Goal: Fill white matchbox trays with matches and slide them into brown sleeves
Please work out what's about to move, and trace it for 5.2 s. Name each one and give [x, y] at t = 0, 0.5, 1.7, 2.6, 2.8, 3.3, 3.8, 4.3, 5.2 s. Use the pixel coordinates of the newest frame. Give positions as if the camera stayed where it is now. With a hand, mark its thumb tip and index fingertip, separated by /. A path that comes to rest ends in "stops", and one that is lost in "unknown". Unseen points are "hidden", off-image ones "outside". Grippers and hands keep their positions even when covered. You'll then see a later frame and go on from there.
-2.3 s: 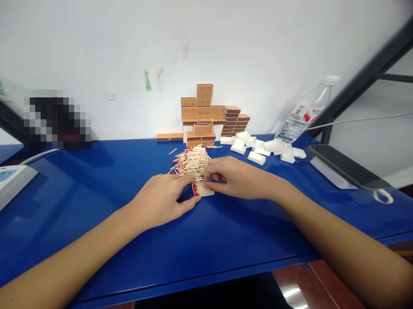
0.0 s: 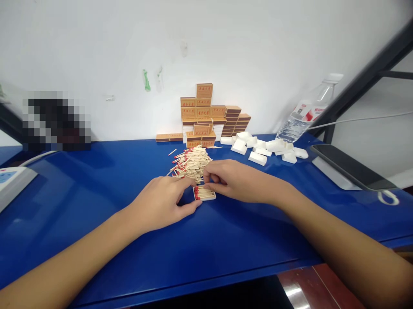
white matchbox tray: [205, 193] [207, 197] [203, 190] [203, 191] [203, 191] [203, 190] [203, 189] [181, 176] [190, 161]
brown matchbox sleeve: [245, 116] [245, 116] [245, 116] [245, 116] [245, 116] [245, 116] [245, 116] [244, 114] [207, 149]
left hand: [198, 200]/[194, 191] [202, 204]/[198, 194] [196, 197]/[192, 188] [196, 198]/[190, 192] [197, 198]/[192, 189] [197, 199]/[195, 187] [197, 197]/[194, 187] [189, 180]/[186, 170] [183, 171]/[182, 155]
right hand: [209, 185]/[213, 187] [223, 149]/[223, 150] [208, 186]/[211, 190] [209, 184]/[208, 188] [207, 184]/[207, 188] [208, 179]/[207, 184] [249, 131]/[247, 132] [244, 116]/[252, 118] [211, 151]/[222, 162]

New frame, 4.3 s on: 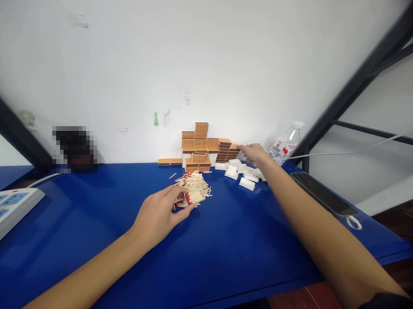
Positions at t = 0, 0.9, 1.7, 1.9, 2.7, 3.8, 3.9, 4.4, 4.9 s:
white matchbox tray: [183, 200] [191, 187] [186, 191] [191, 208] [191, 208] hidden hidden hidden hidden
brown matchbox sleeve: [235, 147] [206, 182] [196, 187] [194, 197] [194, 197] [196, 198] [196, 198] [197, 195] [191, 193]
left hand: [190, 204]/[187, 195] [185, 196]/[184, 181] [194, 201]/[189, 180] [200, 217]/[192, 182] [201, 217]/[195, 186] [201, 215]/[197, 187] [201, 214]/[197, 186] [199, 209]/[196, 181] [190, 201]/[187, 182]
right hand: [236, 147]/[242, 149] [209, 181]/[218, 189] [202, 196]/[194, 181] [201, 205]/[188, 188] [197, 219]/[189, 188] [200, 215]/[191, 190] [201, 213]/[191, 189] [203, 209]/[190, 184] [197, 209]/[200, 211]

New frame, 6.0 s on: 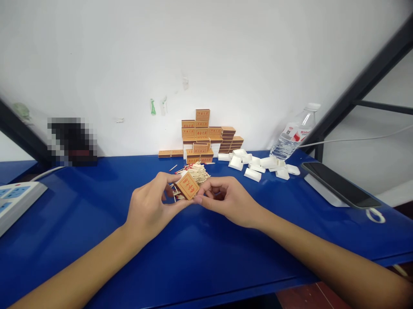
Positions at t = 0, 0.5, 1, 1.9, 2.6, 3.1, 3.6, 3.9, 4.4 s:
brown matchbox sleeve: [188, 186] [188, 186] [190, 184] [166, 158] [158, 159] [176, 156] [176, 154] [176, 149] [176, 149]
left hand: [194, 198]/[177, 180] [193, 197]/[177, 180] [193, 197]/[179, 178] [172, 169]/[159, 150] [165, 164]/[158, 156] [171, 149]/[169, 145] [176, 154]/[171, 156] [174, 148]/[169, 150] [173, 161]/[170, 162]
right hand: [194, 205]/[200, 204] [193, 207]/[198, 204] [197, 204]/[203, 202] [251, 287]/[248, 287] unknown

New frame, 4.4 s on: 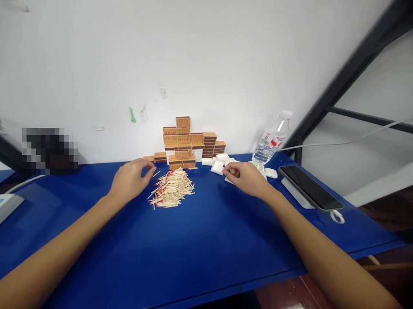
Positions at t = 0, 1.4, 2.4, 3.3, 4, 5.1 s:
white matchbox tray: hidden [197, 192] [186, 220] [181, 213] stops
small bunch of matches: hidden hidden hidden hidden [177, 177] [190, 182]
left hand: [156, 169]/[153, 170] [169, 212]/[161, 207] [181, 230]/[178, 218] [175, 221]/[174, 209] [176, 220]/[176, 208] [178, 224]/[178, 211]
right hand: [226, 173]/[226, 177] [209, 189]/[205, 185] [176, 179]/[184, 179] [179, 179]/[187, 181] [180, 179]/[187, 182] [189, 187]/[196, 189]

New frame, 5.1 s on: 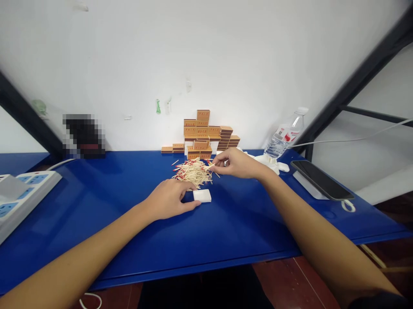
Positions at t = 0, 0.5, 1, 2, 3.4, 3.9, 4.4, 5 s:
white matchbox tray: [202, 196] [201, 195] [200, 195] [199, 195] [197, 195] [197, 195] [200, 189] [196, 188]
small bunch of matches: [210, 167] [212, 165] [200, 188] [200, 192] [198, 192] [197, 195] [200, 188] [196, 187]
left hand: [199, 202]/[197, 193] [197, 202]/[196, 192] [197, 202]/[192, 194] [195, 198]/[190, 190] [194, 195]/[195, 193] [195, 202]/[191, 191] [197, 196]/[194, 188] [196, 193]/[193, 186]
right hand: [210, 170]/[215, 173] [213, 168]/[220, 173] [205, 190]/[209, 193] [208, 193]/[212, 194] [208, 191]/[209, 194] [212, 215]/[215, 212] [205, 179]/[199, 174] [199, 185]/[202, 185]

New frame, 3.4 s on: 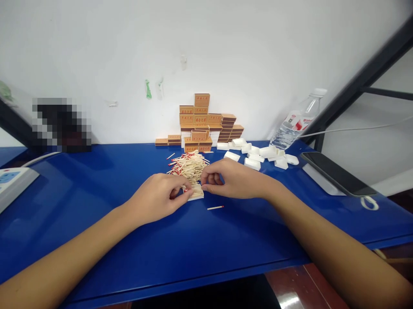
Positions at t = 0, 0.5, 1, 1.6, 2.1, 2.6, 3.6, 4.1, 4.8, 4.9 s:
white matchbox tray: [194, 192] [194, 193] [197, 186] [193, 185] [200, 194] [198, 196] [198, 196] [202, 199] [197, 195] [197, 194]
small bunch of matches: [196, 190] [194, 192] [197, 185] [193, 184] [199, 194] [197, 196] [198, 196] [201, 199] [196, 195] [196, 194]
left hand: [190, 193]/[192, 191] [192, 201]/[188, 188] [194, 195]/[191, 185] [193, 191]/[189, 182] [196, 200]/[194, 188] [195, 203]/[193, 193] [196, 204]/[191, 195] [198, 207]/[193, 197] [195, 203]/[190, 194] [194, 202]/[190, 193]
right hand: [207, 188]/[209, 191] [211, 216]/[215, 212] [202, 175]/[196, 169] [196, 182]/[200, 181] [210, 178]/[220, 179] [203, 182]/[207, 183] [202, 190]/[209, 192] [217, 168]/[225, 168] [212, 170]/[217, 173] [208, 175]/[213, 178]

